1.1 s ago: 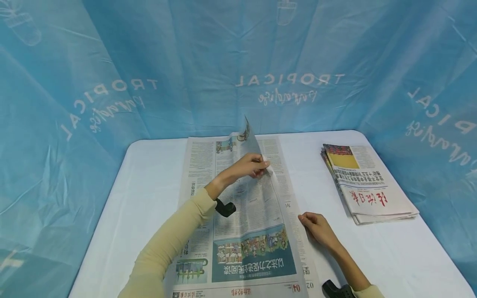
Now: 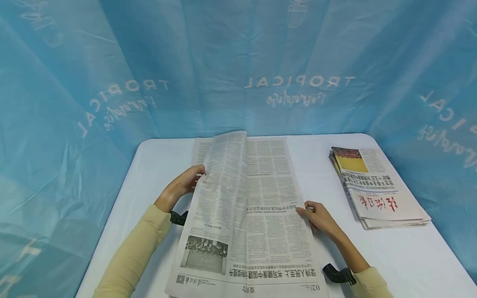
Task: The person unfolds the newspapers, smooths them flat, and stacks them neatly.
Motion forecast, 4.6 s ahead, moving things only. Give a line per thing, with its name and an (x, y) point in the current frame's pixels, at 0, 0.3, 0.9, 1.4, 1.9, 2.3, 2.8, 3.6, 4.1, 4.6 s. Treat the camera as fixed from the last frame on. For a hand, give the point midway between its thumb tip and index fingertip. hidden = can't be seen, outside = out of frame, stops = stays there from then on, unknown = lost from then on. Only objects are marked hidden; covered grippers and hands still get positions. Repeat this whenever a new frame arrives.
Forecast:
Chinese broadsheet newspaper: (247, 212) (246, 211) (248, 210) (246, 210) (243, 208) (240, 210) (235, 210) stops
left hand: (208, 175) (204, 180) (207, 187) (196, 195) (184, 197) (171, 199) (149, 201) (131, 201) (129, 197) (123, 197)
right hand: (300, 213) (299, 203) (299, 194) (301, 195) (305, 194) (312, 193) (319, 190) (331, 189) (334, 189) (340, 190)

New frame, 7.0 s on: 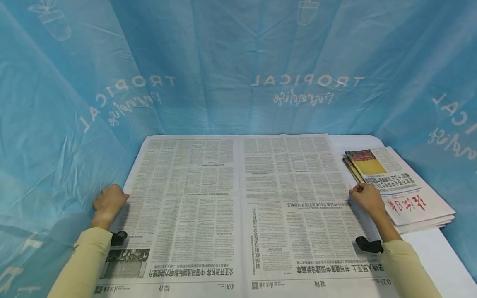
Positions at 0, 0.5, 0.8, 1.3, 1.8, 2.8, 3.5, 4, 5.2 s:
Chinese newspaper with red masthead: (396, 185) (396, 185) (396, 185) (396, 185) (396, 185) (394, 184) (376, 190) (342, 192) (291, 202)
left hand: (125, 200) (125, 198) (133, 196) (168, 192) (203, 190) (242, 194) (242, 193) (243, 194) (243, 197)
right hand: (355, 193) (356, 195) (357, 197) (351, 197) (358, 193) (381, 206) (362, 213) (324, 212) (272, 228)

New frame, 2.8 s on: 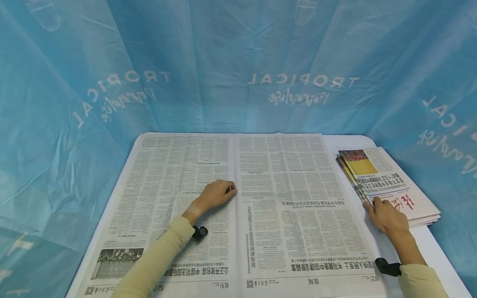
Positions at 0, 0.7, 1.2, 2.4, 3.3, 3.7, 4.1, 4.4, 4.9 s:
Chinese newspaper with red masthead: (385, 185) (368, 190) (336, 192) (285, 202) (275, 204) stops
left hand: (237, 192) (237, 192) (238, 193) (238, 195) (239, 182) (242, 172) stops
right hand: (372, 205) (354, 212) (317, 211) (267, 227) (257, 232) (257, 232) (253, 233) (254, 232) (262, 230)

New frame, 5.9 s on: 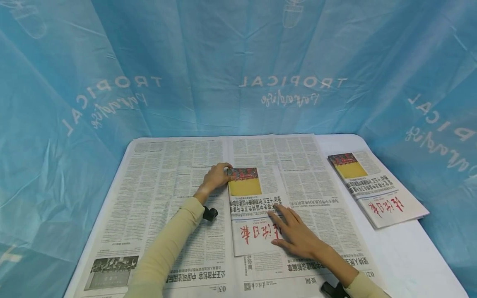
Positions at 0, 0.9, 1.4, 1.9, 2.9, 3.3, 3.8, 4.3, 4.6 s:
right hand: (271, 227) (271, 232) (274, 231) (281, 226) (291, 213) (280, 218) (278, 221) (280, 221) (284, 222)

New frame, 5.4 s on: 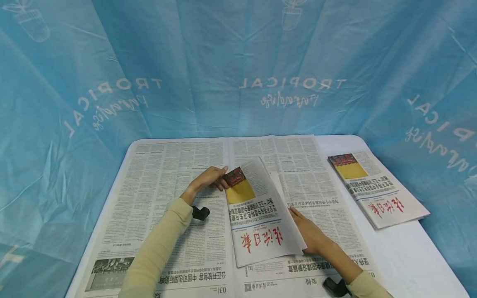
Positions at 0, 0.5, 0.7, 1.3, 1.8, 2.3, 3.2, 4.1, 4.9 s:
Chinese newspaper with red masthead: (262, 212) (260, 213) (259, 213) (251, 216) (246, 216) stops
left hand: (230, 174) (229, 177) (228, 181) (222, 186) (204, 187) (193, 183) stops
right hand: (280, 221) (280, 221) (281, 221) (283, 219) (286, 218) (290, 218) (293, 219) (293, 219) (295, 203)

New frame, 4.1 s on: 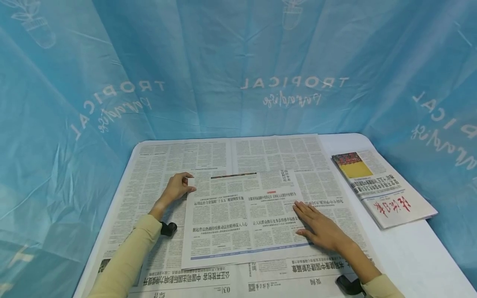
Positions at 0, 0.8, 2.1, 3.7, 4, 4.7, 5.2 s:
right hand: (296, 219) (298, 203) (289, 185) (289, 187) (290, 186) (293, 185) (299, 178)

